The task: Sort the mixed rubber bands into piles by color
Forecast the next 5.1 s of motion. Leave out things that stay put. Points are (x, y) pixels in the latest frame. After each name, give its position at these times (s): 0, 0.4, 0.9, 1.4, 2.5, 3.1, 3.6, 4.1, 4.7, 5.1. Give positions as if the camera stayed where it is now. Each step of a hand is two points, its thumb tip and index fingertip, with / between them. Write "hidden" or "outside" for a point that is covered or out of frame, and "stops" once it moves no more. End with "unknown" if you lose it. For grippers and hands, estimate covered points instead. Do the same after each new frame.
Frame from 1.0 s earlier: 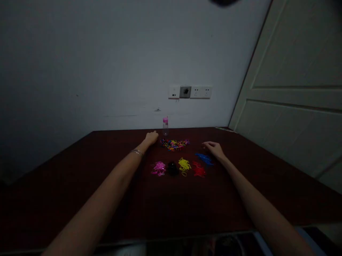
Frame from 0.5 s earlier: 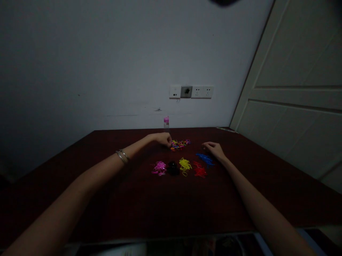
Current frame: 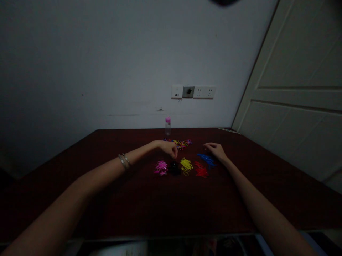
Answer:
blue rubber band: hidden hidden hidden (186, 146) (202, 151) hidden hidden hidden hidden hidden
red rubber band: hidden hidden hidden hidden hidden hidden (174, 148) (175, 147) (196, 160) hidden
left hand: (171, 157)/(175, 159) (163, 138)/(162, 142) (158, 137)/(159, 142) (158, 138)/(159, 143) (159, 140)/(159, 143) (172, 149)/(173, 149) (172, 149)/(173, 149) (175, 147)/(175, 148) (194, 160)/(196, 161) (185, 149)/(184, 150)
right hand: (205, 145)/(204, 147) (205, 146)/(203, 147) (195, 147)/(192, 147) (188, 147)/(187, 149) (204, 149)/(202, 151) (206, 150)/(204, 149) (206, 148)/(205, 148) stops

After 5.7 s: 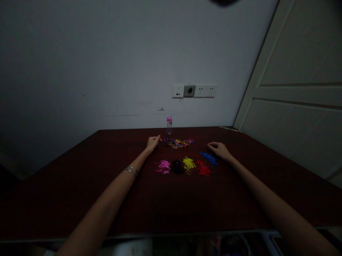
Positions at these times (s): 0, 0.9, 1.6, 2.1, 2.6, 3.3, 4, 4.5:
blue rubber band: hidden (194, 142) (195, 142) (203, 147) hidden hidden hidden hidden
left hand: (160, 135)/(161, 141) (161, 137)/(161, 142) (161, 137)/(162, 142) (161, 137)/(162, 142) (163, 139)/(163, 143) (173, 149)/(175, 148) (173, 146)/(173, 147) (171, 145)/(172, 145)
right hand: (209, 146)/(207, 146) (195, 143)/(193, 143) (196, 143)/(195, 144) (204, 146)/(203, 147) (207, 149)/(206, 151) stops

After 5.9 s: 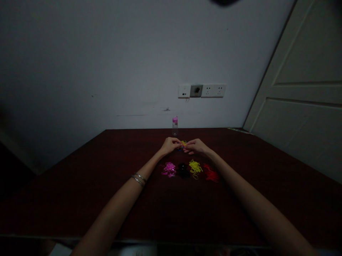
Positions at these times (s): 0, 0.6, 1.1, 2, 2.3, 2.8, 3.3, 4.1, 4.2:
yellow rubber band: (182, 144) (188, 150) (192, 162) hidden hidden hidden hidden hidden hidden
yellow rubber band: hidden hidden hidden (192, 150) (194, 157) hidden hidden hidden hidden
black rubber band: hidden hidden hidden hidden hidden hidden (186, 152) (184, 162) (184, 164)
left hand: (182, 145)/(182, 145) (186, 150)/(186, 150) (192, 163)/(192, 162) (174, 142)/(173, 145) (176, 146)/(175, 148) (185, 150)/(186, 151) (186, 152)/(188, 152) (182, 162)/(184, 161) (182, 163)/(184, 162)
right hand: (184, 148)/(184, 148) (192, 148)/(189, 146) (196, 146)/(193, 145) (193, 151)/(192, 152) (198, 156)/(196, 158) (199, 153)/(196, 155) (200, 152)/(197, 153) (194, 151)/(190, 150) (192, 152)/(187, 151)

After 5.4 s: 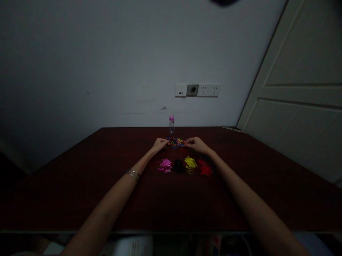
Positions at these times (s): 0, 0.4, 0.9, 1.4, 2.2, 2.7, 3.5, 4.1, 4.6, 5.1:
red rubber band: (184, 145) (197, 153) hidden hidden hidden hidden hidden hidden hidden hidden
red rubber band: hidden hidden hidden (182, 148) (198, 156) hidden hidden hidden hidden hidden
pink rubber band: hidden hidden hidden hidden hidden hidden hidden (190, 144) (190, 145) (180, 145)
left hand: (169, 140)/(169, 145) (168, 141)/(169, 146) (175, 145)/(175, 145) (180, 149)/(181, 150) (196, 155)/(198, 156) (161, 134)/(163, 138) (158, 135)/(160, 139) stops
right hand: (185, 146)/(185, 147) (198, 151)/(197, 152) (198, 144)/(199, 146) (209, 141)/(209, 142) (208, 142)/(207, 143) (208, 142)/(207, 144) (193, 146)/(190, 146) (192, 145)/(189, 146) (192, 146)/(189, 146) (184, 146)/(181, 145)

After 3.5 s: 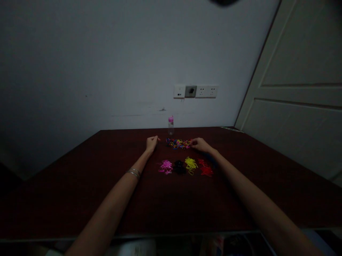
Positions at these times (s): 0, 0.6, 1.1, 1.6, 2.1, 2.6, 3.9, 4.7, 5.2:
pink rubber band: hidden (189, 144) (190, 145) (180, 146) (166, 159) hidden hidden hidden hidden
red rubber band: hidden hidden hidden hidden hidden hidden (174, 148) (174, 148) (198, 150)
left hand: (157, 136)/(160, 140) (158, 137)/(160, 141) (158, 137)/(160, 141) (157, 137)/(160, 141) (158, 137)/(160, 141) (159, 138)/(161, 142) (173, 149)/(173, 150) (172, 150)/(173, 151) (194, 150)/(196, 151)
right hand: (192, 146)/(189, 146) (191, 146)/(189, 147) (192, 146)/(189, 147) (184, 147)/(181, 146) (173, 160)/(165, 160) (201, 145)/(198, 145) (211, 146)/(209, 145) stops

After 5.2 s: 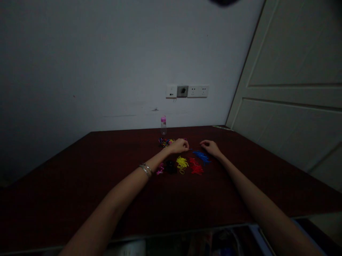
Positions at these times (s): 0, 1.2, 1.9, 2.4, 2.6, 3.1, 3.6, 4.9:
pink rubber band: hidden hidden (180, 144) (170, 148) (161, 161) hidden hidden hidden
left hand: (187, 149)/(188, 151) (149, 137)/(150, 141) (149, 138)/(151, 142) (149, 138)/(151, 142) (149, 138)/(151, 142) (149, 138)/(151, 142) (151, 139)/(152, 143) (167, 149)/(168, 150)
right hand: (203, 145)/(200, 144) (200, 145)/(197, 144) (182, 146)/(181, 145) (172, 149)/(172, 149) (164, 160)/(162, 161) (171, 153)/(168, 154) unknown

